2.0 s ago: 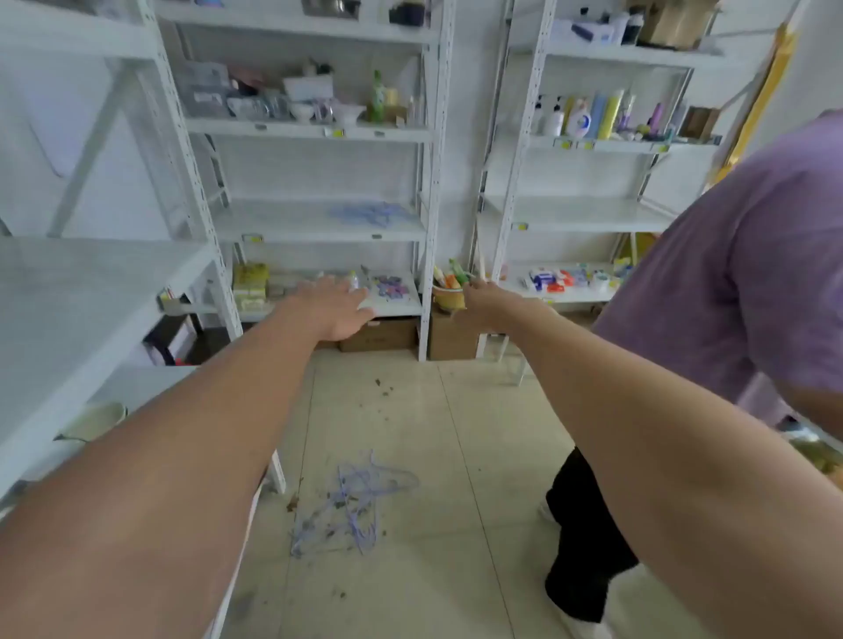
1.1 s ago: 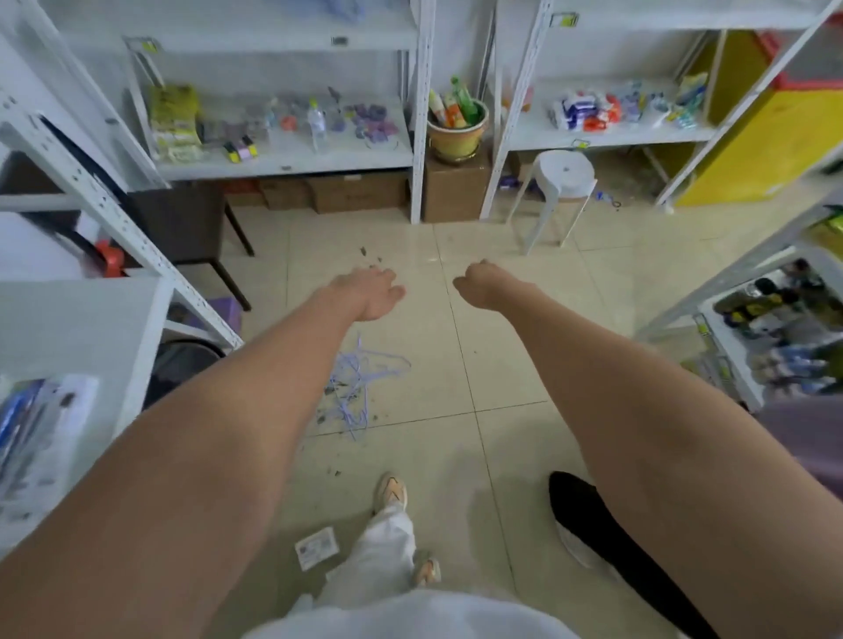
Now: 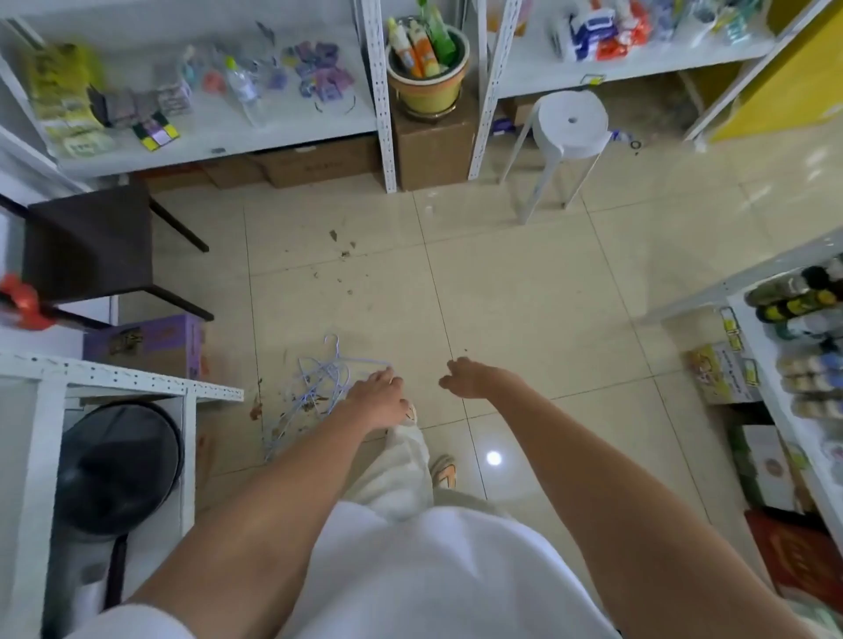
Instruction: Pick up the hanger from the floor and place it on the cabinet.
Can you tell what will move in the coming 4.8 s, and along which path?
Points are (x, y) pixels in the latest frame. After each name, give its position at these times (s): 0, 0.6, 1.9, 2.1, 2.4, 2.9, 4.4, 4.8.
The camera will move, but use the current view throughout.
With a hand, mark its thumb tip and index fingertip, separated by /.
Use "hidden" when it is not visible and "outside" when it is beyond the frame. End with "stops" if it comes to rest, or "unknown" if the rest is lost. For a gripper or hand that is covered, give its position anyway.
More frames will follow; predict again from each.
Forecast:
left hand: (401, 398)/(394, 375) (413, 291)/(402, 291) (298, 174)/(318, 191) (317, 181)/(331, 198) (315, 202)/(324, 219) (286, 304)/(298, 300) (340, 334)/(340, 327) (330, 337)/(341, 335)
right hand: (448, 378)/(453, 365) (465, 284)/(471, 280) (315, 129)/(327, 137) (296, 138)/(308, 146) (263, 174)/(269, 182) (240, 281)/(245, 274) (310, 357)/(319, 362) (317, 386)/(319, 395)

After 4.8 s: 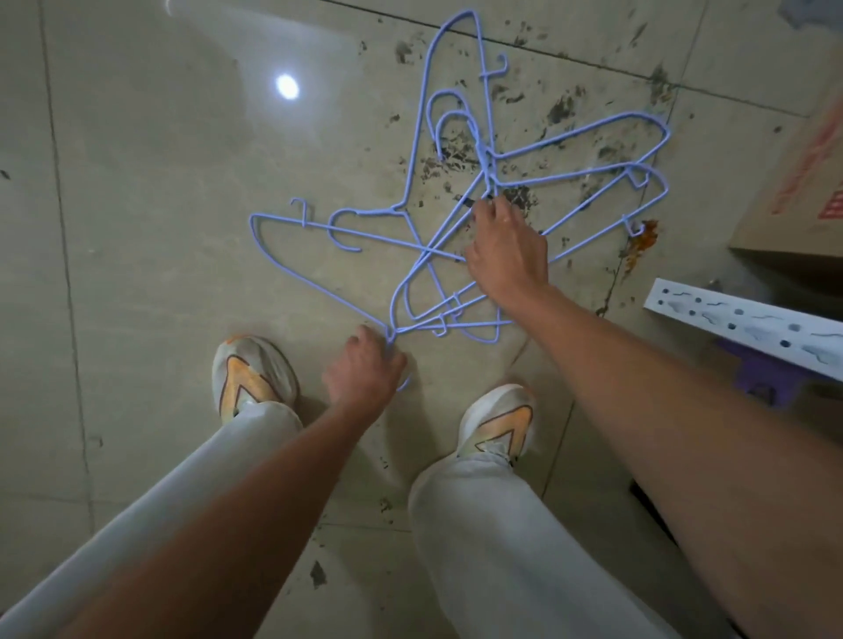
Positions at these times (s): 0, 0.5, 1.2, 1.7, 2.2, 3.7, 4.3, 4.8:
light blue wire hanger: (379, 274) (366, 294) hidden hidden hidden hidden hidden hidden
left hand: (401, 355)/(373, 350) (372, 379)/(359, 387) unknown
right hand: (478, 238)/(482, 213) (485, 214)/(479, 226) unknown

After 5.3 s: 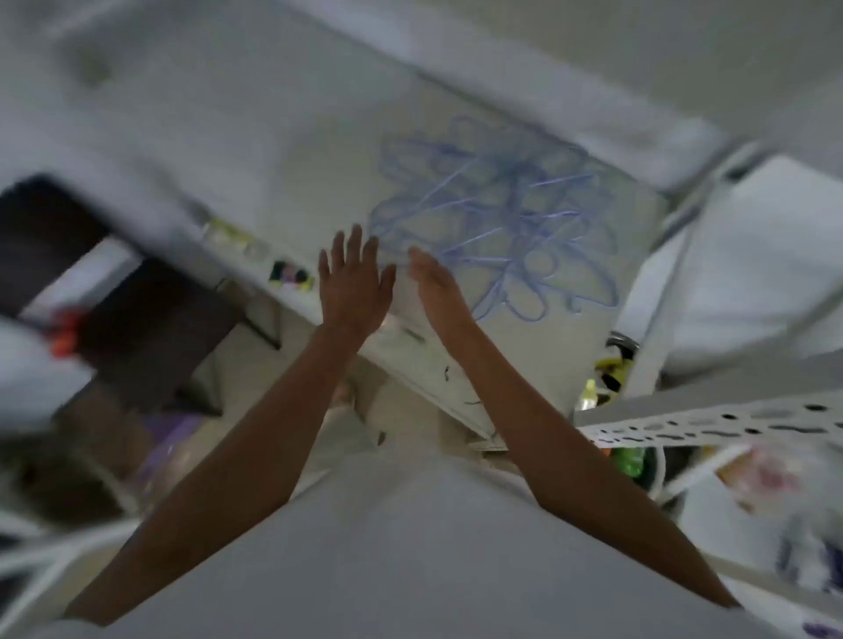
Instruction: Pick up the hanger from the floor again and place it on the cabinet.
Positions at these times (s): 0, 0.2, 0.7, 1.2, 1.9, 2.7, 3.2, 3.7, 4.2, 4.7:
light blue wire hanger: (200, 617) (200, 617) (200, 617) (200, 617) (200, 617) outside outside outside (189, 518) (286, 339)
light blue wire hanger: (155, 630) (155, 630) (155, 630) (155, 630) (172, 610) outside outside outside (235, 524) (363, 407)
left hand: (389, 269)/(371, 243) (297, 374)/(267, 348) outside outside (237, 625)/(237, 633) outside outside outside (171, 534)/(196, 519) (259, 329)/(290, 324)
right hand: (411, 270)/(410, 256) (316, 332)/(308, 293) (230, 615)/(219, 584) outside (203, 611)/(211, 602) (137, 616)/(131, 614) outside outside (242, 528)/(246, 543) (392, 344)/(391, 372)

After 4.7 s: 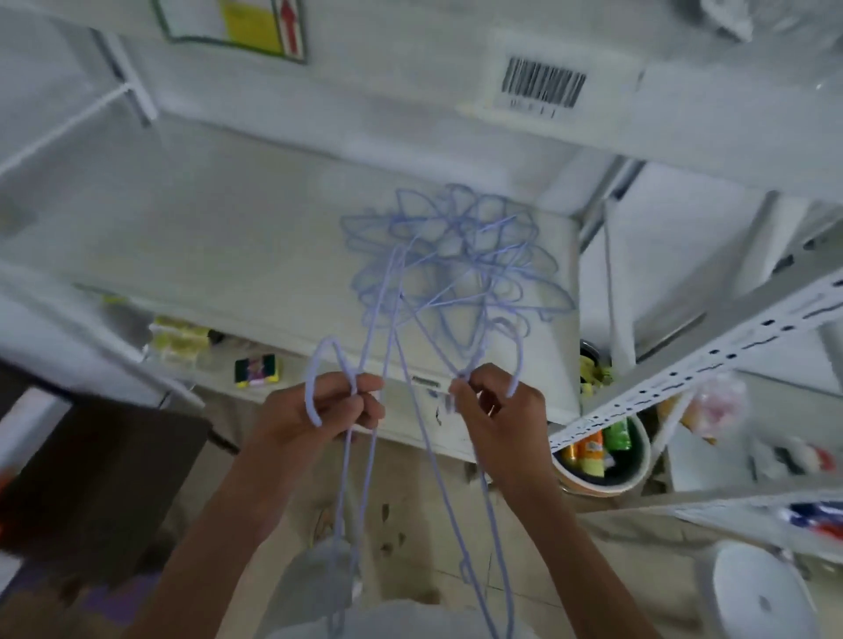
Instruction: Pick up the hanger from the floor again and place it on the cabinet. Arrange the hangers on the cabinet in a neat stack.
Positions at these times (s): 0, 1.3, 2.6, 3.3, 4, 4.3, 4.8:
light blue wire hanger: (365, 408) (332, 251) (418, 276) (427, 272) (430, 271) (422, 264) (349, 266)
light blue wire hanger: (461, 441) (465, 277) (485, 268) hidden hidden hidden hidden
left hand: (351, 404)/(371, 392) (334, 236)/(349, 224) (400, 256)/(411, 254) (410, 284)/(400, 276) (405, 266)/(395, 264) (393, 261)/(395, 249) (294, 272)/(304, 257)
right hand: (462, 381)/(466, 406) (482, 256)/(477, 269) (477, 275)/(463, 278) (472, 267)/(474, 256) (463, 278)/(470, 291) (453, 279)/(455, 296) (385, 294)/(376, 298)

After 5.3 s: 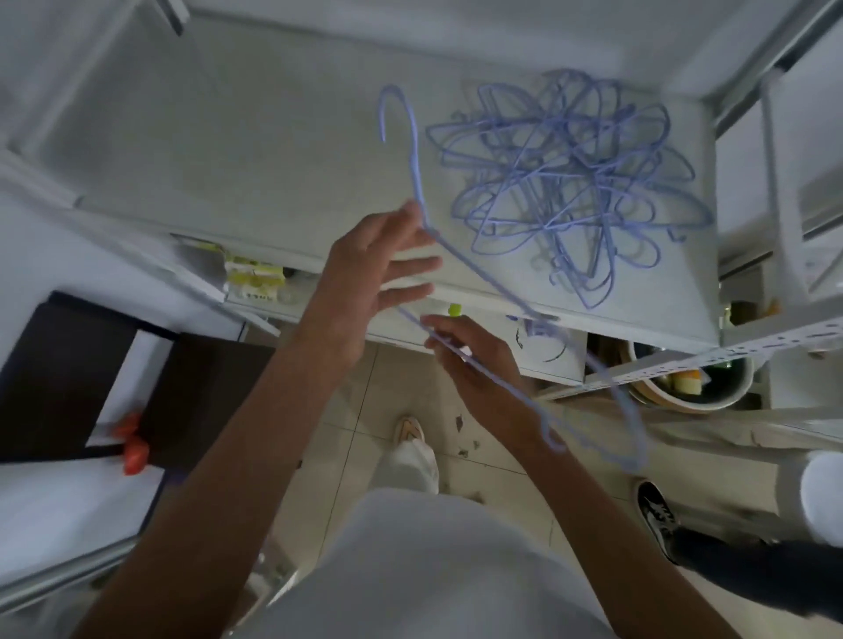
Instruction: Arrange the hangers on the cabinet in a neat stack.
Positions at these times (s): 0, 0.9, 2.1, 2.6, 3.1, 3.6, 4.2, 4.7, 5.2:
light blue wire hanger: (481, 323) (396, 425) (410, 261) (364, 266) (213, 265) (332, 325) (326, 295) (350, 275) (369, 266)
light blue wire hanger: hidden hidden (596, 198) (575, 205) (547, 247) (357, 302) (337, 298) (357, 275) (375, 267)
left hand: (416, 207)/(424, 226) (394, 341)/(406, 366) (408, 227)/(429, 240) (337, 215)/(360, 225) (231, 218)/(250, 221) (351, 303)/(370, 292) (351, 257)/(371, 237) (352, 226)/(389, 231) (385, 219)/(417, 225)
right hand: (446, 346)/(425, 324) (523, 342)/(530, 297) (597, 190)/(600, 200) (574, 164)/(573, 168) (567, 201)/(579, 211) (371, 258)/(373, 251) (355, 336)/(333, 357) (355, 366)/(339, 401) (435, 335)/(410, 343)

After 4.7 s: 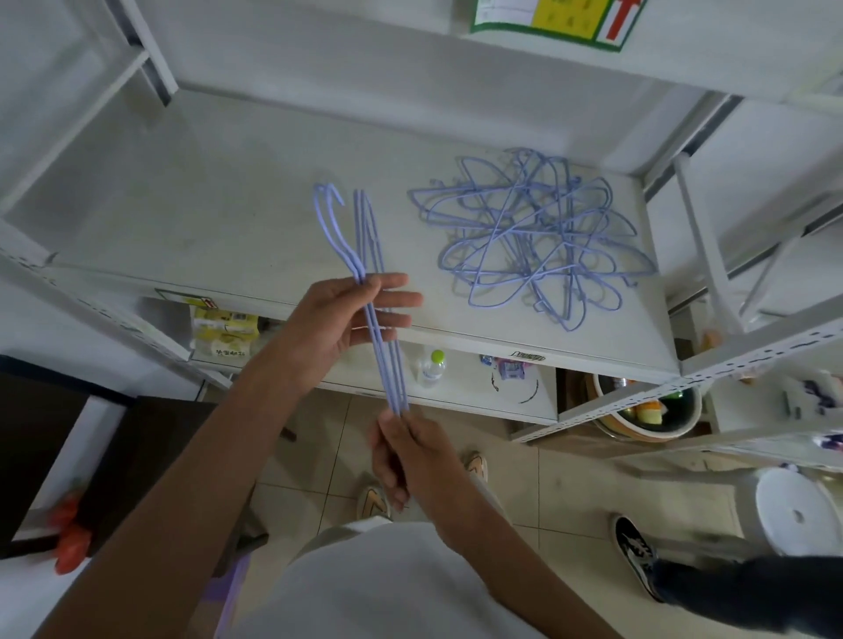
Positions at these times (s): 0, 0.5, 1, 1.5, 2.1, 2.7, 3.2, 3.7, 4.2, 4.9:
light blue wire hanger: hidden hidden (507, 233) (526, 245) (481, 296) (395, 360) (367, 362) (400, 318) (420, 328) (433, 339)
light blue wire hanger: (375, 323) (391, 315) (414, 319) (391, 303) (283, 312) (335, 344) (355, 355) (391, 315) (420, 320) (447, 326)
light blue wire hanger: (383, 323) (396, 316) (420, 320) (397, 304) (290, 312) (340, 343) (361, 357) (396, 315) (424, 320) (452, 326)
left hand: (376, 278)/(408, 282) (406, 272)/(432, 277) (424, 286)/(450, 290) (395, 253)/(425, 256) (287, 213)/(317, 230) (342, 292)/(373, 299) (382, 291)/(404, 301) (408, 263)/(425, 274) (444, 285)/(457, 295) (466, 287)/(457, 294)
right hand: (382, 411)/(370, 448) (452, 377)/(426, 387) (555, 246)/(555, 269) (548, 220)/(545, 234) (525, 261)/(535, 261) (388, 280)/(384, 270) (416, 310)/(420, 302) (392, 418)/(375, 440) (544, 343)/(537, 332) (595, 251)/(579, 221)

